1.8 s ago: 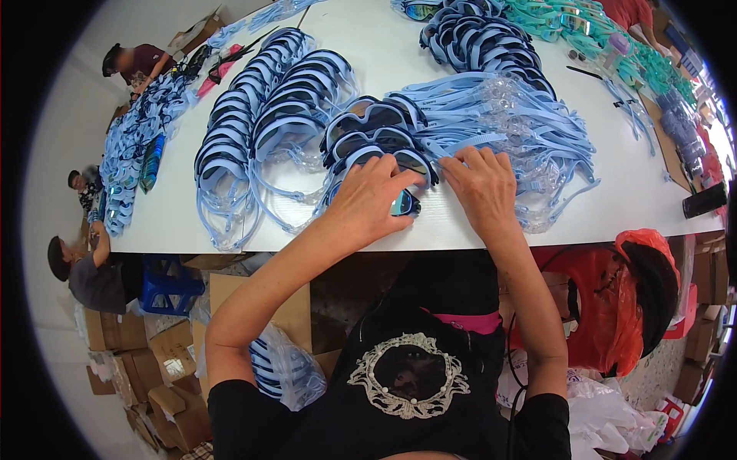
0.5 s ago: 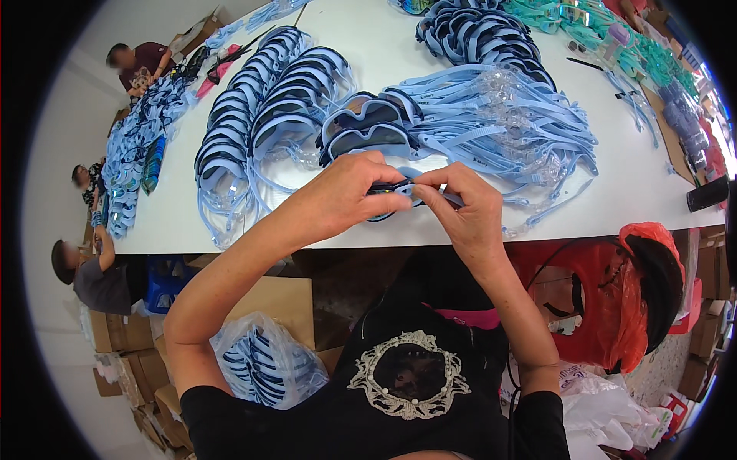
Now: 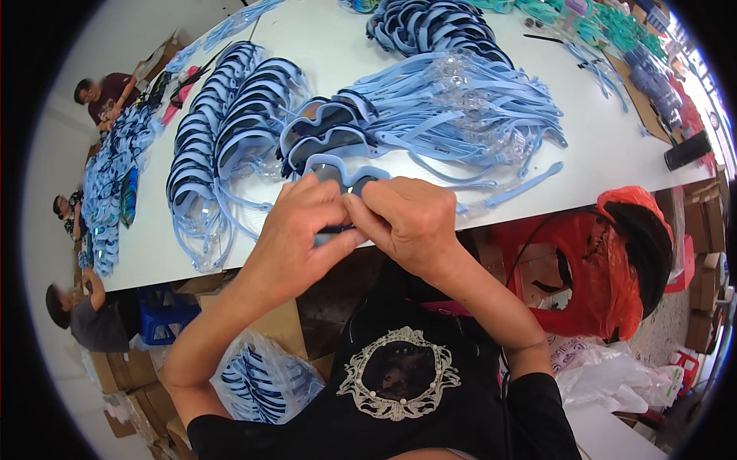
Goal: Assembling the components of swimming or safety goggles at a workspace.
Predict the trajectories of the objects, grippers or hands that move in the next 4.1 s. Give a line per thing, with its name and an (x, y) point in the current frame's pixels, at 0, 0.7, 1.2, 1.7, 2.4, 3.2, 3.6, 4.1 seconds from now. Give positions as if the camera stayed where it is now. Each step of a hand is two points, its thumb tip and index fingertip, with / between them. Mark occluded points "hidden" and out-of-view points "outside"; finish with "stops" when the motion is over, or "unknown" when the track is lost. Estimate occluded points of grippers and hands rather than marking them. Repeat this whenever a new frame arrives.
blue goggle frame: (332, 228) (325, 233) (264, 267) (269, 287) (392, 289) (377, 288) (211, 196) (251, 92)
light blue strap with clear buckle: (466, 209) (461, 236) (444, 267) (407, 272) (412, 268) (409, 275) (252, 277) (258, 156)
left hand: (358, 235)/(346, 223) (263, 234)/(278, 194) (197, 244)/(213, 209) (230, 284)/(233, 277) (410, 292)/(414, 282) (400, 322)/(373, 260) (236, 204)/(239, 176) (240, 191)/(236, 170)
right hand: (353, 190)/(380, 203) (366, 289)/(365, 271) (418, 282)/(391, 258) (539, 246)/(538, 240) (419, 286)/(433, 279) (418, 257)/(413, 288) (329, 240)/(316, 221) (316, 240)/(298, 231)

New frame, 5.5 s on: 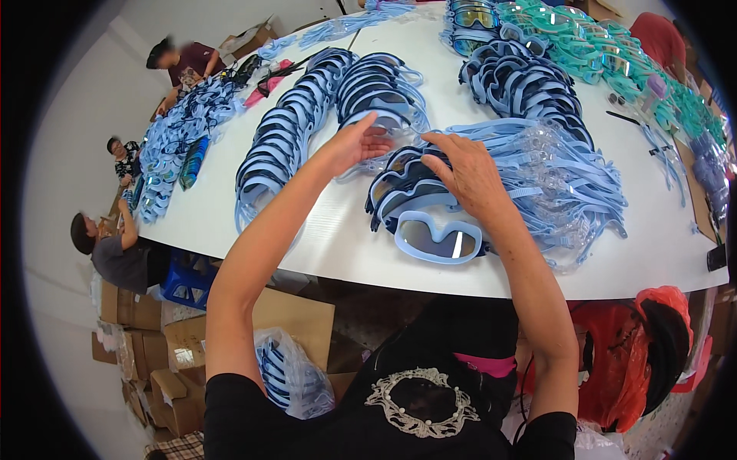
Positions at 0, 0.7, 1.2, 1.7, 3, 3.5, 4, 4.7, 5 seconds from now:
blue goggle frame: (439, 239) (439, 239) (424, 231) (425, 234) (400, 260) (384, 257) (365, 230) (392, 261) (386, 259)
light blue strap with clear buckle: (558, 266) (558, 266) (559, 270) (553, 270) (514, 276) (497, 279) (494, 292) (510, 302) (514, 308)
left hand: (374, 110)/(387, 132) (417, 208)/(428, 191) (433, 265)/(458, 250) (451, 253)/(466, 240) (372, 283)/(363, 257) (408, 286)/(416, 271) (368, 242)/(372, 215) (412, 261)/(413, 252) (406, 258)/(396, 252)
right hand: (425, 161)/(429, 138) (476, 244)/(491, 225) (488, 255)/(490, 242) (477, 236)/(486, 234) (448, 258)/(451, 256) (442, 236)/(435, 237) (444, 229)/(436, 228) (424, 256)/(436, 255) (449, 229)/(437, 242)

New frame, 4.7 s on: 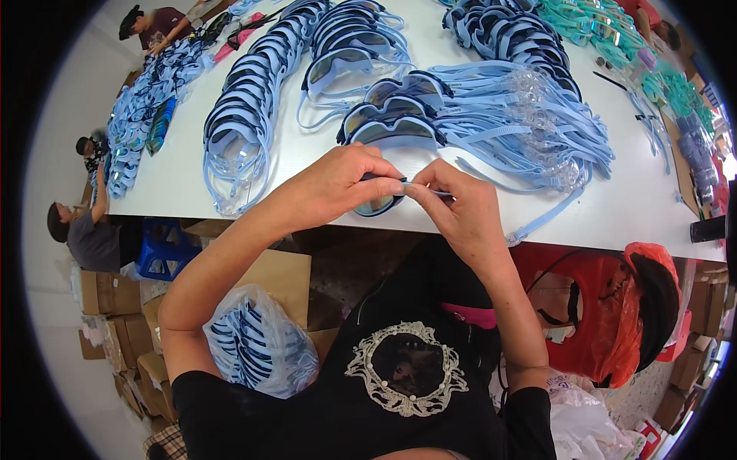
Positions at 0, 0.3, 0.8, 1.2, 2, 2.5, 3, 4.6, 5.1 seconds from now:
blue goggle frame: (375, 193) (369, 191) (373, 202) (353, 171) (231, 169) (368, 216) (381, 232) (335, 74) (324, 72)
light blue strap with clear buckle: (504, 238) (510, 244) (493, 227) (498, 238) (428, 178) (423, 241) (419, 242) (377, 168) (346, 147)
left hand: (398, 193)/(397, 185) (390, 190)/(378, 185) (393, 198)/(377, 197) (306, 139)/(333, 133) (192, 143)/(207, 136) (391, 233)/(390, 209) (401, 225)/(395, 225) (318, 89)/(297, 63) (308, 77)/(311, 40)
right hand: (410, 187)/(423, 188) (437, 157)/(423, 174) (399, 140)/(409, 165) (393, 206)/(386, 200) (568, 182)/(562, 181) (408, 206)/(425, 204) (404, 194)/(430, 211) (382, 56)/(377, 55) (391, 81)/(396, 66)

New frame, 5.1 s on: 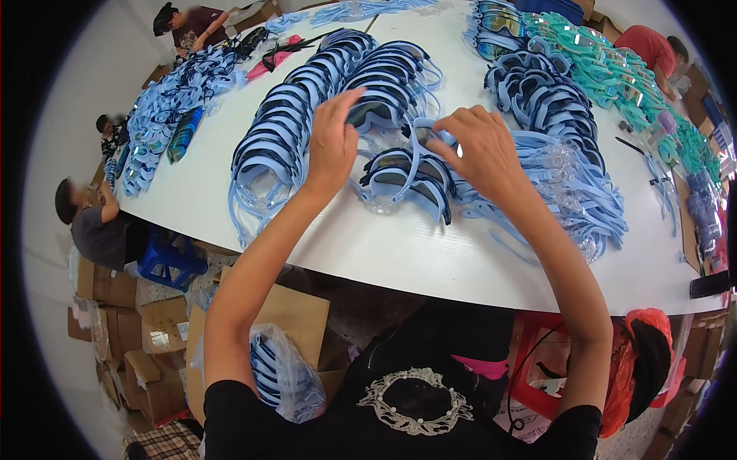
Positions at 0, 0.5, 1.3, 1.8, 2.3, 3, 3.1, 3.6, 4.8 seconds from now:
light blue strap with clear buckle: (382, 205) (391, 185) (363, 198) (350, 213) stops
blue goggle frame: (409, 186) (421, 177) (444, 163) (451, 210) (418, 257) (451, 248) (450, 247) (446, 237) (418, 210)
light blue strap with clear buckle: hidden hidden hidden hidden (575, 256) (581, 261) (581, 260) (568, 260) (546, 257)
left hand: (350, 124)/(359, 87) (403, 146)/(403, 136) (361, 161)/(358, 157) (424, 264)/(441, 236) (421, 288)/(435, 270) (455, 258)/(471, 237) (454, 256)/(472, 236) (461, 258)/(467, 240) (381, 172)/(401, 158)
right hand: (435, 145)/(441, 129) (457, 168)/(458, 151) (477, 160)/(459, 133) (473, 224)/(451, 193) (502, 243)/(510, 232) (498, 255)/(500, 247) (495, 256)/(495, 247) (493, 267)/(484, 253) (446, 263)/(448, 248)

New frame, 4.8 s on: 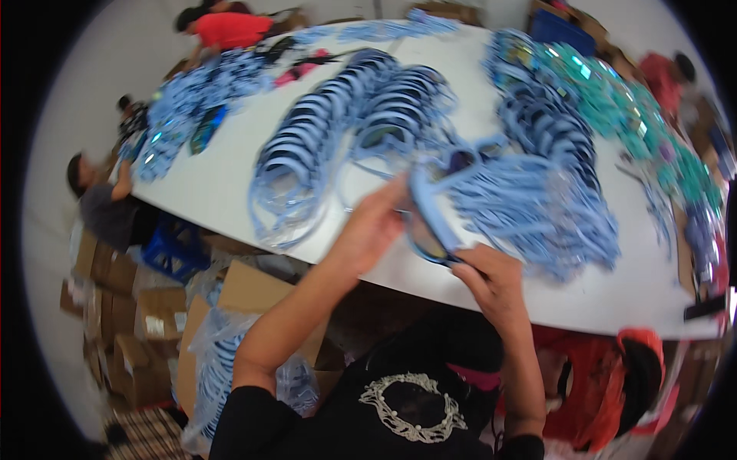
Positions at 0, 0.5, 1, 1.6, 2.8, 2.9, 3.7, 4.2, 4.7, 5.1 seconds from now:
blue goggle frame: (428, 219) (324, 191) (294, 235) (434, 250) (454, 263) (445, 267) (370, 145) (361, 153) stops
light blue strap with clear buckle: (541, 267) (526, 253) (472, 242) (497, 251) (491, 253) (481, 250) (332, 229) (356, 249) stops
left hand: (398, 183)/(416, 172) (274, 159)/(291, 137) (255, 197)/(265, 204) (442, 253)/(447, 241) (473, 261)/(460, 257) (457, 277)/(457, 254) (347, 147)/(350, 118) (459, 197)/(474, 163) (476, 171)/(473, 148) (459, 161)/(452, 150)
right hand: (450, 268)/(453, 255) (499, 246)/(505, 246) (559, 228)/(550, 219) (507, 246)/(507, 245) (481, 207)/(485, 238) (475, 219)/(474, 257) (481, 184)/(488, 161) (486, 151)/(486, 159) (501, 226)/(505, 223) (520, 228)/(523, 225)

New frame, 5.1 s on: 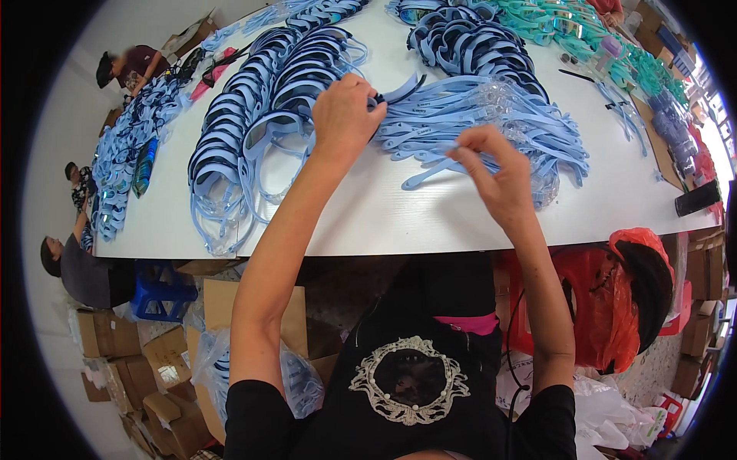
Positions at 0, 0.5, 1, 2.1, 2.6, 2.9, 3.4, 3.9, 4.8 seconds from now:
blue goggle frame: (351, 109) (354, 133) (355, 114) (418, 154) (441, 169) (402, 132) (380, 131) (325, 156) (280, 160)
light blue strap with clear buckle: (524, 161) (521, 156) (522, 157) (532, 161) (531, 169) (536, 172) (526, 189) (507, 189) (461, 145)
blue goggle frame: (400, 91) (382, 105) (372, 101) stops
left hand: (379, 104)/(368, 96) (394, 142)/(392, 116) (384, 127)/(377, 91) (440, 163)/(441, 146) (458, 170)/(455, 165) (392, 100)/(396, 84) (345, 102)/(369, 104) (293, 89)/(320, 87) (233, 128)/(250, 120)
right hand: (456, 151)/(460, 147) (442, 115)/(443, 118) (433, 125)/(432, 127) (454, 143)/(470, 139) (463, 114)/(477, 137) (455, 123)/(441, 145) (407, 184)/(404, 165) (398, 198)/(395, 182) (583, 115)/(569, 112)

